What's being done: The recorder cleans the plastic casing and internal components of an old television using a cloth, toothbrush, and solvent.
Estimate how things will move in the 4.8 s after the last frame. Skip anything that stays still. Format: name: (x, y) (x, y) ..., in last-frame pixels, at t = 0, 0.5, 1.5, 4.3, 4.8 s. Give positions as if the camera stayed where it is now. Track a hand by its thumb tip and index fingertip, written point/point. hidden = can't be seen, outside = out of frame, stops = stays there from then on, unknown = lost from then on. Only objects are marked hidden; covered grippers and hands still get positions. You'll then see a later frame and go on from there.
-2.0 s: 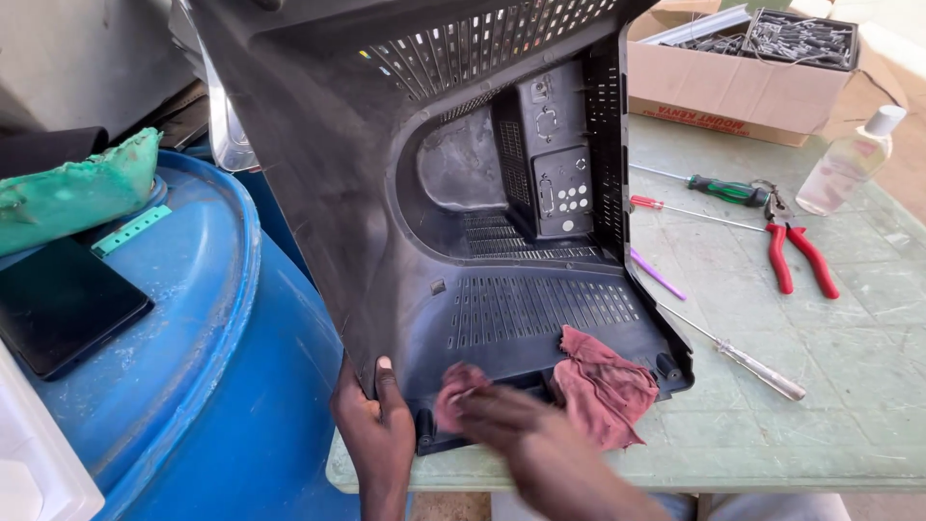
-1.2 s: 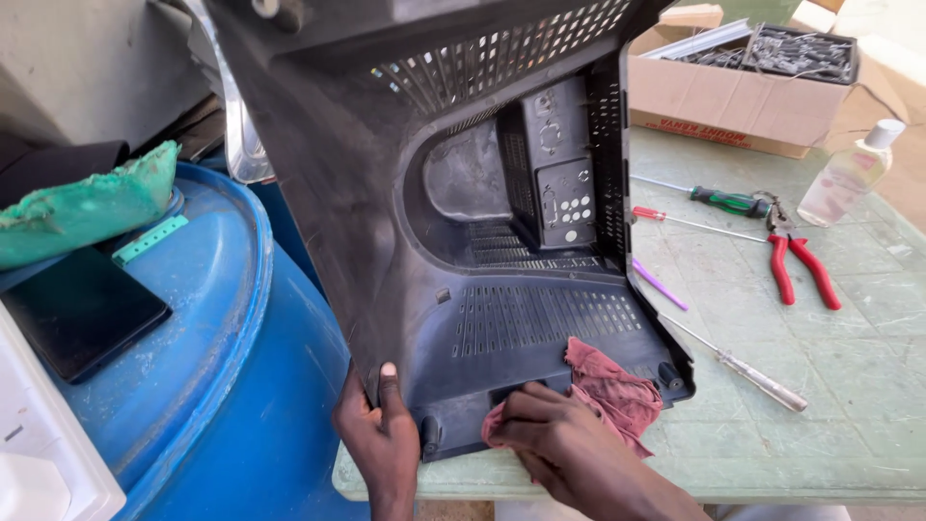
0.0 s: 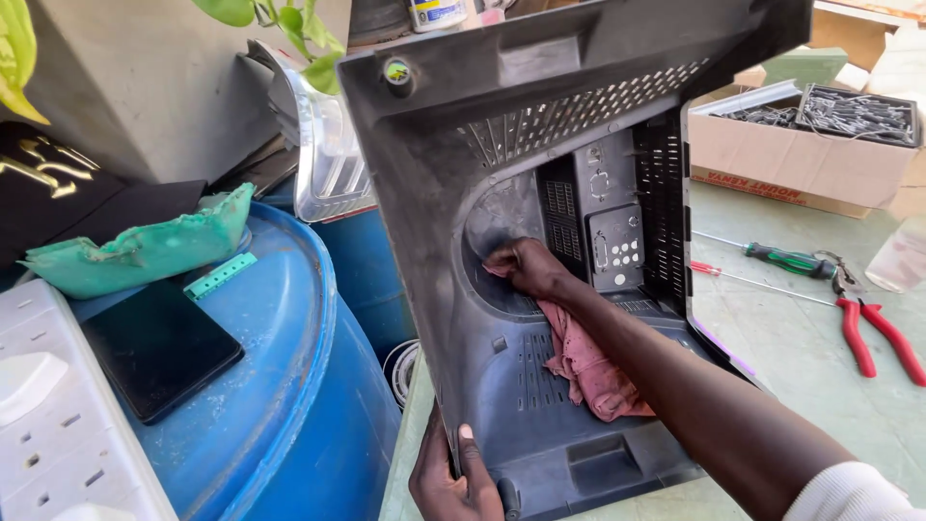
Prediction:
black plastic TV back casing: (550, 253) (574, 251) (570, 245) hidden (516, 251)
maroon cloth: (586, 362) (614, 363) (599, 351) (582, 340) (594, 343)
right hand: (516, 268)/(497, 263) (546, 280)/(532, 267) (546, 262)/(544, 259) (562, 343)/(561, 315) (587, 398)/(582, 341)

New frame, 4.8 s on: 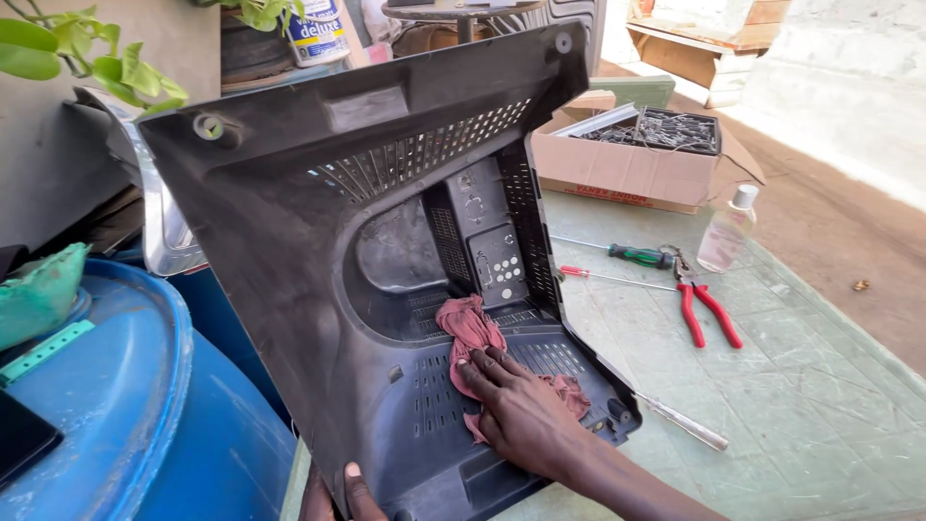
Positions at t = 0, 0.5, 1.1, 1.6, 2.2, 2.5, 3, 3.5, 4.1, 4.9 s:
black plastic TV back casing: (405, 275) (423, 276) (424, 269) (444, 263) (501, 289) (503, 277) (508, 276) (507, 273) (508, 270) (503, 262)
maroon cloth: (485, 355) (533, 376) (553, 403) (514, 425) (527, 459) (524, 460) (526, 465) (544, 450) (547, 438) (540, 463)
left hand: (347, 462)/(319, 447) (340, 455)/(317, 431) (296, 444)/(284, 397) (237, 442)/(244, 343) (327, 381)/(344, 262) (304, 381)/(332, 262) (301, 398)/(326, 268) (301, 395)/(328, 267) (303, 395)/(326, 270) (288, 400)/(321, 272)
right hand: (483, 410)/(474, 355) (524, 368)/(531, 315) (558, 376)/(553, 360) (512, 365)/(494, 345) (517, 375)/(495, 352) (500, 397)/(484, 363) (498, 391)/(490, 352) (538, 372)/(528, 371) (511, 341)/(513, 337) (472, 346)/(484, 350)

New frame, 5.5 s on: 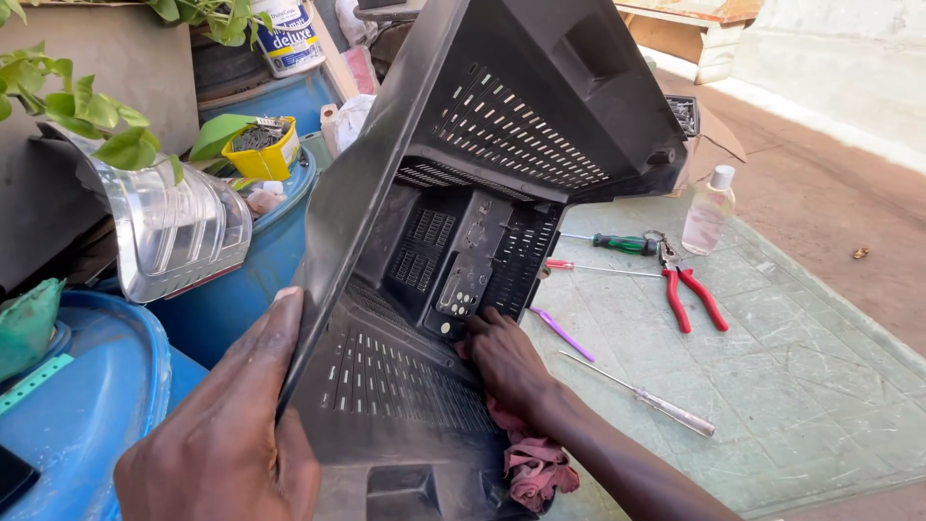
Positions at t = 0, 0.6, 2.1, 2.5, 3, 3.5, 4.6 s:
black plastic TV back casing: (456, 260) (458, 259) (456, 257) (417, 271) (359, 280) (364, 281) (353, 284)
maroon cloth: (532, 456) (540, 440) (534, 431) (595, 470) (601, 468) (572, 498) (551, 512)
left hand: (276, 415)/(281, 293) (271, 417)/(281, 296) (281, 424)/(278, 301) (233, 433)/(232, 354) (319, 481)/(280, 464) (329, 486)/(288, 452) (330, 491)/(292, 458)
right hand: (466, 348)/(482, 357) (461, 334)/(467, 342) (502, 381)/(475, 351) (573, 437)/(557, 427) (596, 407)/(586, 388) (565, 430)/(561, 417) (522, 493)/(513, 481)

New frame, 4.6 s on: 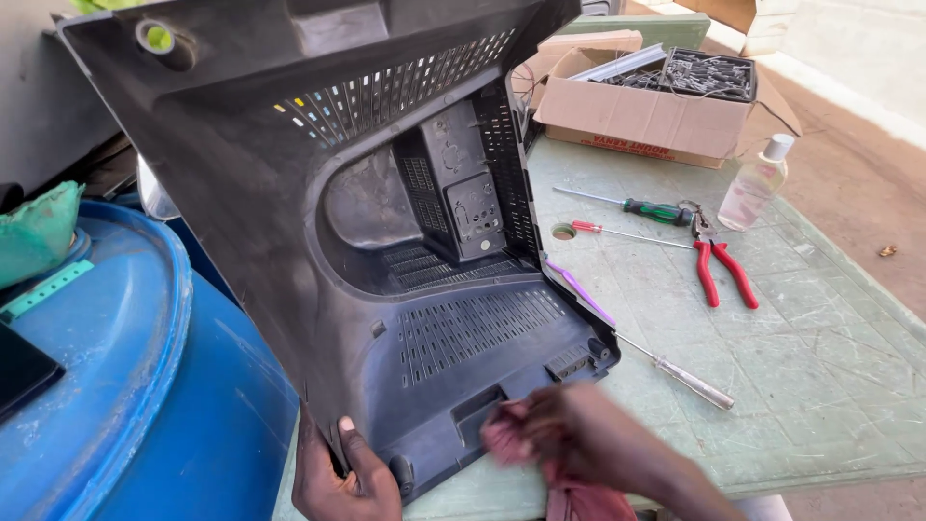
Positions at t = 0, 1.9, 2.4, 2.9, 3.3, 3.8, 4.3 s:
black plastic TV back casing: (376, 224) hidden (428, 109) (675, 119) (841, 100) hidden hidden
maroon cloth: (564, 470) (702, 339) (651, 332) stops
right hand: (535, 449)/(525, 437) (670, 299)/(669, 242) (720, 258)/(679, 260) (905, 289)/(831, 276) (907, 283)/(901, 255) unknown

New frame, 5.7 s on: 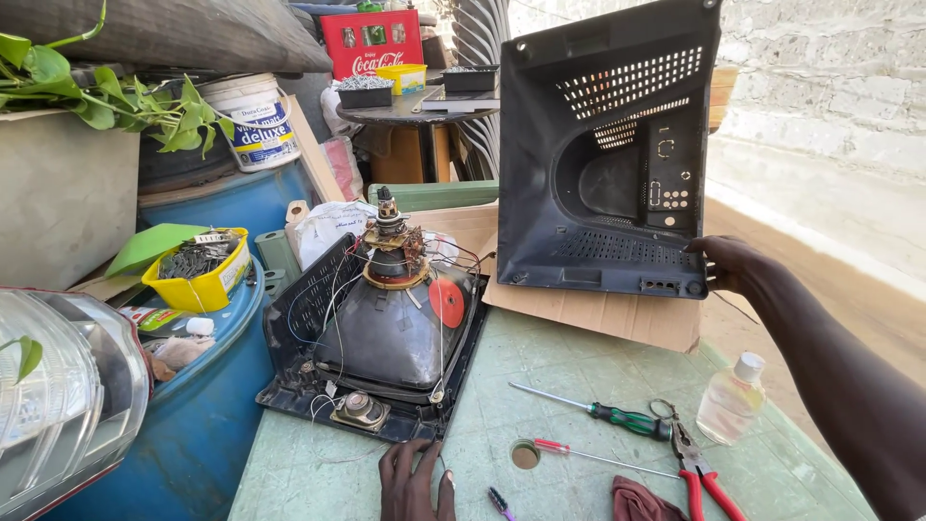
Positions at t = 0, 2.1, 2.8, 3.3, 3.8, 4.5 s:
black plastic TV back casing: (608, 152) outside outside outside hidden hidden
maroon cloth: (644, 502) (644, 502) (644, 502) (644, 502) outside outside
purple toothbrush: (503, 508) (503, 508) (503, 508) (503, 508) (503, 508) outside
left hand: (444, 479)/(435, 447) (459, 502)/(450, 474) (457, 509)/(444, 474) outside outside outside
right hand: (688, 246)/(686, 256) outside unknown

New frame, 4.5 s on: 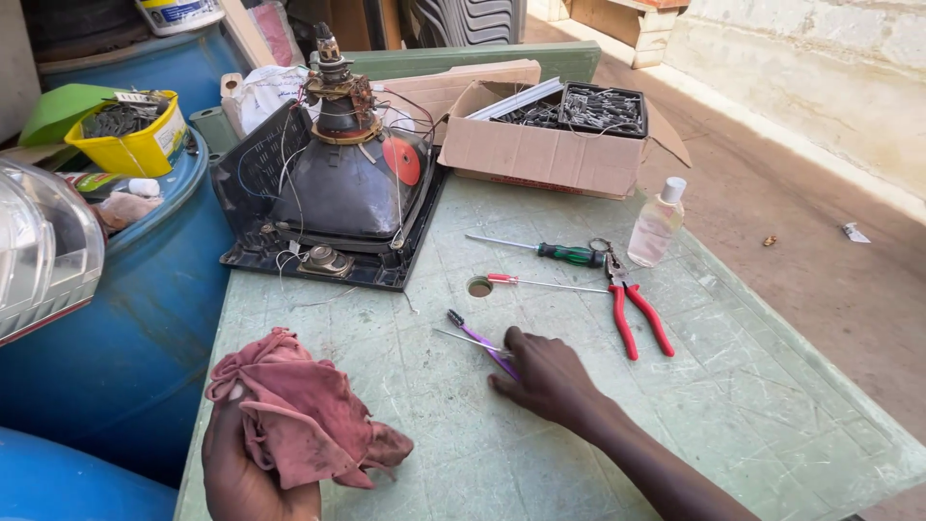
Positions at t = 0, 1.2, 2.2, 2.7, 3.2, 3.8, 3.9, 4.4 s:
maroon cloth: (301, 412) (377, 403) (649, 330) (723, 304) (707, 299) (707, 299) (697, 286) (688, 250)
purple toothbrush: (488, 347) (654, 264) (659, 279) (662, 286) stops
clear-handled screwdriver: (492, 347) (660, 280) (665, 292) (669, 299) stops
thin red-handled screwdriver: (544, 284) (640, 282) (653, 293) (659, 299) stops
left hand: (232, 384)/(254, 350) (342, 370)/(356, 347) (573, 390)/(539, 319) (436, 301)/(407, 276) (397, 292)/(394, 281) (355, 312)/(349, 278) (356, 323)/(351, 290) (576, 304)/(554, 237)
right hand: (500, 373)/(516, 356) (677, 298)/(684, 305) (670, 319)/(665, 279) (712, 297)/(748, 252) (486, 311)/(480, 281) (518, 282)/(521, 260) (645, 267)/(652, 252) (754, 211)/(725, 225)

